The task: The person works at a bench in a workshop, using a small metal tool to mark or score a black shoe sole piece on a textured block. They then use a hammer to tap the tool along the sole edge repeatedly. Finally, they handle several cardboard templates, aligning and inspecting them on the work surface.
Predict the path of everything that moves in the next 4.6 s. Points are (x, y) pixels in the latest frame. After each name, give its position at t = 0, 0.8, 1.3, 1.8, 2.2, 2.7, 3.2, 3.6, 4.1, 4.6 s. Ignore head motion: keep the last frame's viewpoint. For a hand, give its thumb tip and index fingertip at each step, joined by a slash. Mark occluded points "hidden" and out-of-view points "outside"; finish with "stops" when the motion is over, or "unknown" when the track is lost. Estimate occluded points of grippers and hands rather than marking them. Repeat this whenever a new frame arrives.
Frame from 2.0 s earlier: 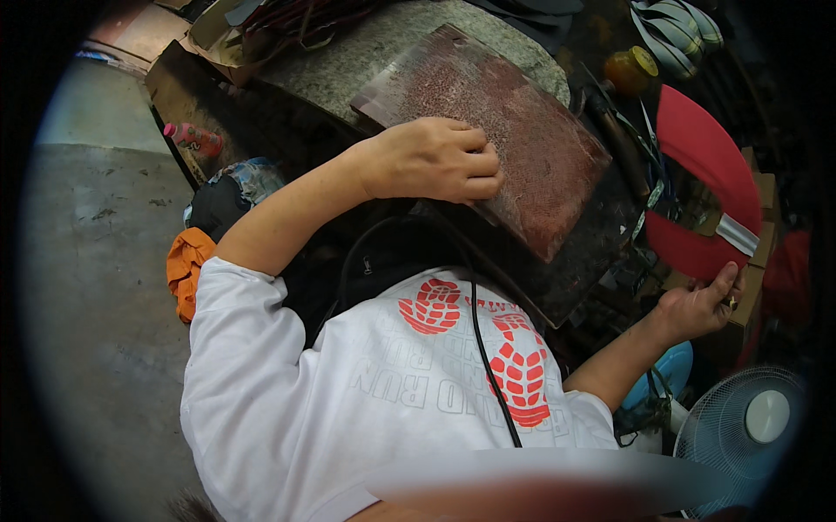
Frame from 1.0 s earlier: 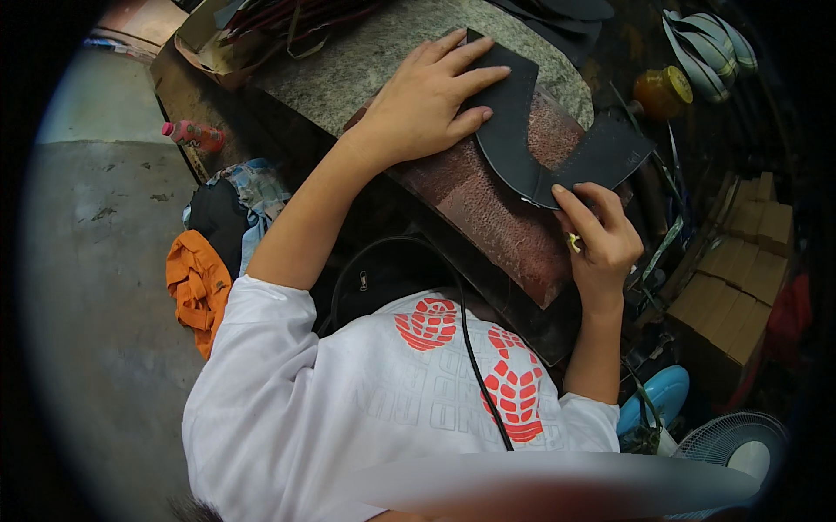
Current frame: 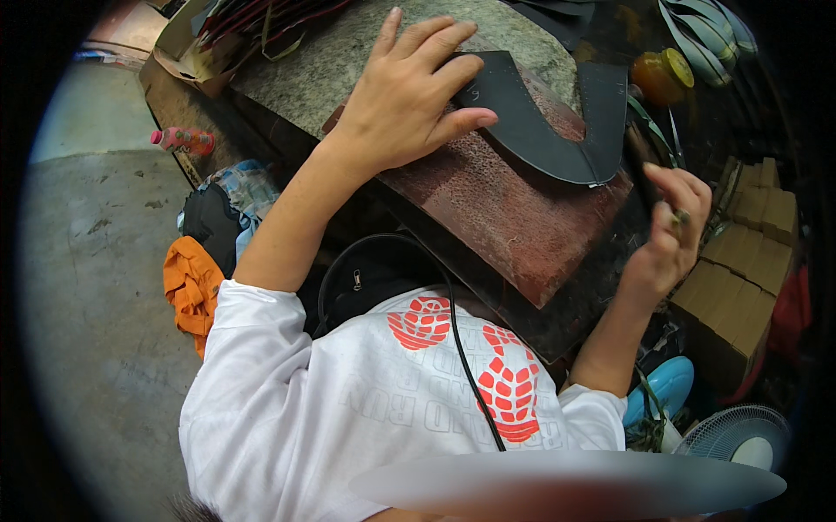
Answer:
U-shaped black leather shoe piece with red lining: (549, 149) (544, 144) (521, 122) (527, 107) (519, 106) (516, 109) (516, 109) (513, 108) (495, 105) (500, 110)
small metal punch with yellow band: (678, 219) (497, 68) (483, 52) (470, 40) (462, 35) (460, 34) (460, 33) (457, 35) (446, 36) (450, 38)
blue-handled scissors: (677, 144) (671, 141) (688, 188) (670, 351) (645, 414) (607, 481) (604, 464) (584, 463) (584, 471) (584, 479)
left hand: (486, 118)/(484, 64) (490, 73)/(491, 61) (477, 61)/(472, 51) (467, 51)/(457, 44) (464, 50)/(452, 44) (461, 48)/(447, 42) (461, 44)/(447, 38) (460, 44)/(447, 36) (447, 46)/(435, 42) (449, 50)/(439, 44)
right hand: (649, 202)/(645, 169) (666, 165)/(675, 148) (692, 194)/(698, 194) (661, 351)/(676, 355) (628, 406)/(642, 403) (623, 462)/(631, 464) (627, 452)/(632, 458) (614, 432)/(626, 449) (632, 430)/(641, 433) (625, 468)/(629, 474)

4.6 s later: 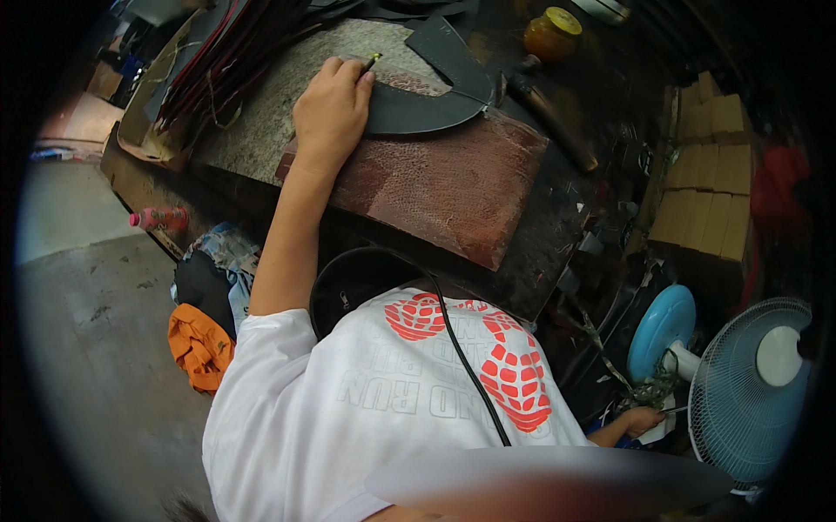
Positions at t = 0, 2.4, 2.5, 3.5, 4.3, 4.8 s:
U-shaped black leather shoe piece with red lining: (431, 114) (435, 114) (436, 114) (438, 110) (444, 108) (460, 106)
small metal punch with yellow band: (370, 63) (363, 45) (364, 47) (364, 44) (397, 42) (401, 37)
cobbler's hammer with dark handle: (551, 120) (500, 103) (500, 102) (501, 97) (504, 79) (515, 73)
left hand: (371, 74)/(362, 71) (382, 42)/(381, 47) (377, 44)/(376, 46) (384, 52)/(385, 44) (404, 54)/(398, 44) (404, 52)/(400, 48)
right hand: (661, 410)/(667, 415) (511, 133)/(518, 100) (511, 132)/(520, 102) (505, 122)/(514, 89) (514, 104)/(515, 56) (511, 102)/(510, 47)

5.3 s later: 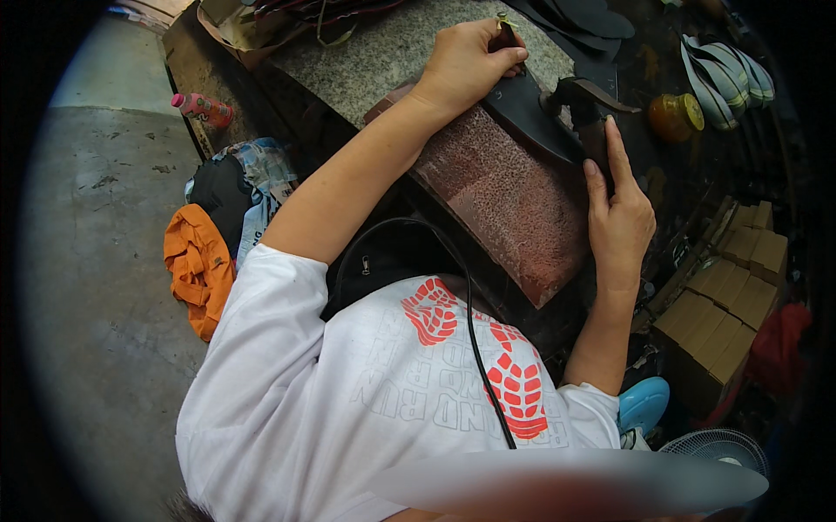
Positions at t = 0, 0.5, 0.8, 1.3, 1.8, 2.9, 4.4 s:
U-shaped black leather shoe piece with red lining: (538, 127) (560, 136) (555, 133) (540, 128) (558, 136) (567, 142) (547, 134)
small metal punch with yellow band: (507, 35) (534, 48) (536, 50) (515, 40) (552, 70) (564, 71) (534, 57)
cobbler's hammer with dark handle: (594, 134) (681, 125) (612, 128) (595, 138) (626, 126) (670, 142) (608, 162)
left hand: (523, 52)/(519, 47) (537, 68)/(531, 54) (538, 68)/(532, 57) (530, 60)/(525, 54) (551, 76)/(546, 62) (557, 84)/(554, 71) (544, 74)/(541, 67)
right hand: (590, 163)/(611, 121) (659, 161)/(708, 121) (603, 158)/(627, 116) (589, 168)/(609, 128) (614, 141)/(652, 93) (659, 161)/(705, 127) (600, 187)/(626, 149)

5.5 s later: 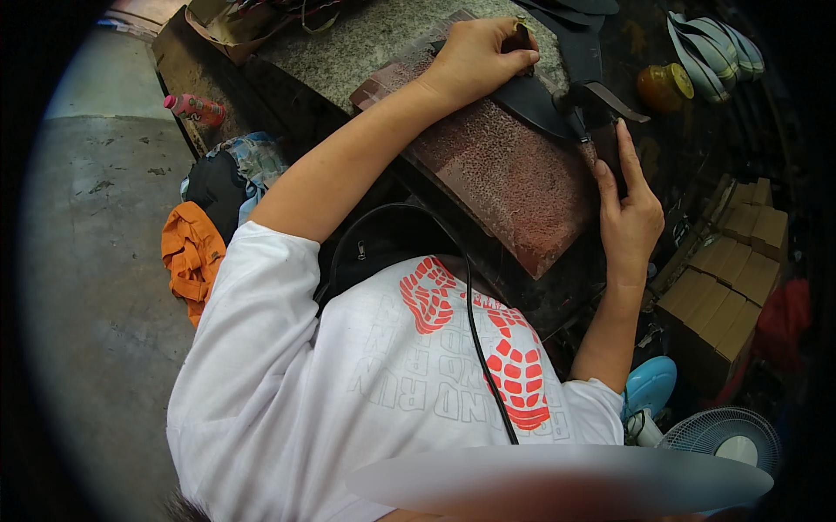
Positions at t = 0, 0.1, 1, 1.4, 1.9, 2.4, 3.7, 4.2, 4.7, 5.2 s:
U-shaped black leather shoe piece with red lining: (538, 111) (538, 112) (539, 111) (561, 118) (544, 114) (565, 119) (544, 116) (536, 104) (523, 89) (526, 94)
small metal punch with yellow band: (522, 38) (525, 36) (527, 40) (564, 66) (534, 46) (571, 76) (537, 40) (477, 13) (517, 7) (509, 33)
cobbler's hammer with dark handle: (604, 138) (603, 140) (606, 147) (740, 182) (610, 152) (691, 161) (614, 159) (620, 152) (593, 135) (596, 135)
left hand: (532, 55)/(530, 43) (533, 58)/(531, 46) (536, 61)/(535, 51) (553, 78)/(560, 64) (544, 67)/(542, 58) (553, 87)/(563, 74) (550, 60)/(552, 52) (482, 29)/(481, 26) (515, 29)/(510, 26) (519, 48)/(516, 48)
right hand: (599, 166)/(621, 128) (601, 166)/(620, 128) (600, 175)/(621, 138) (695, 184)/(731, 144) (604, 181)/(627, 144) (673, 185)/(690, 153) (608, 187)/(634, 148) (611, 182)/(635, 146) (590, 166)/(612, 125) (591, 164)/(613, 123)

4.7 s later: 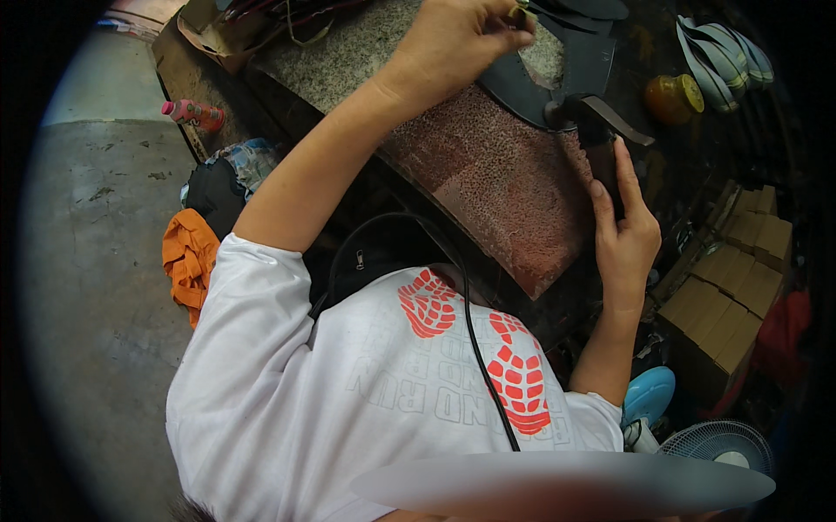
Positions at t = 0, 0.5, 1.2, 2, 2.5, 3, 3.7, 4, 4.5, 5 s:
U-shaped black leather shoe piece with red lining: (525, 102) (528, 106) (555, 106) (533, 106) (541, 106) (533, 108) (545, 109) (533, 106) (529, 100) (528, 100)
small metal punch with yellow band: (520, 13) (511, 40) (552, 73) (530, 46) (541, 52) (525, 45) (553, 63) (519, 34) (444, 8) (469, 16)
cobbler's hammer with dark handle: (598, 150) (601, 150) (634, 130) (609, 150) (617, 151) (605, 154) (616, 157) (604, 159) stops
left hand: (517, 37)/(512, 33) (522, 56)/(519, 56) (545, 74)/(554, 63) (536, 68)/(536, 54) (544, 71)/(545, 58) (539, 66)/(536, 56) (554, 81)/(550, 66) (539, 44)/(540, 41) (460, 11)/(459, 7) (476, 25)/(474, 19)
right hand: (594, 183)/(618, 140) (595, 180)/(619, 138) (631, 170)/(663, 123) (605, 181)/(629, 137) (611, 183)/(638, 141) (599, 189)/(623, 150) (608, 191)/(634, 151) (596, 191)/(625, 151) stops

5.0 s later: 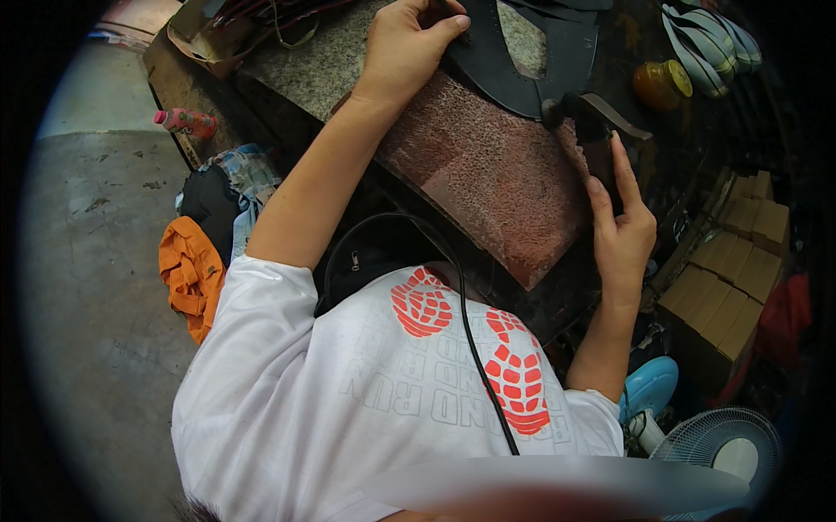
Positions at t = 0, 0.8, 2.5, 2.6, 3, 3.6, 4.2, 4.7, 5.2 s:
U-shaped black leather shoe piece with red lining: (515, 91) (505, 96) (536, 99) (535, 98) (531, 97) (501, 93) (507, 98) (510, 98) (538, 95)
small metal punch with yellow band: (452, 12) (495, 34) (538, 60) (539, 60) (536, 60) (478, 13) (505, 39) (512, 42) (540, 65)
cobbler's hammer with dark handle: (597, 149) (584, 151) (667, 130) (693, 141) (603, 130) (578, 136) (581, 135) (581, 134) (620, 116)
left hand: (459, 20)/(457, 14) (512, 53)/(508, 44) (532, 73)/(533, 59) (531, 75)/(532, 61) (527, 77)/(530, 59) (491, 20)/(491, 18) (517, 57)/(512, 44) (522, 64)/(517, 48) (535, 75)/(537, 56)
right hand: (590, 176)/(616, 136) (580, 177)/(600, 135) (657, 157)/(692, 118) (683, 170)/(720, 133) (596, 160)/(619, 115) (576, 163)/(595, 117) (575, 163)/(597, 117) (575, 164)/(598, 121) (630, 156)/(670, 109)

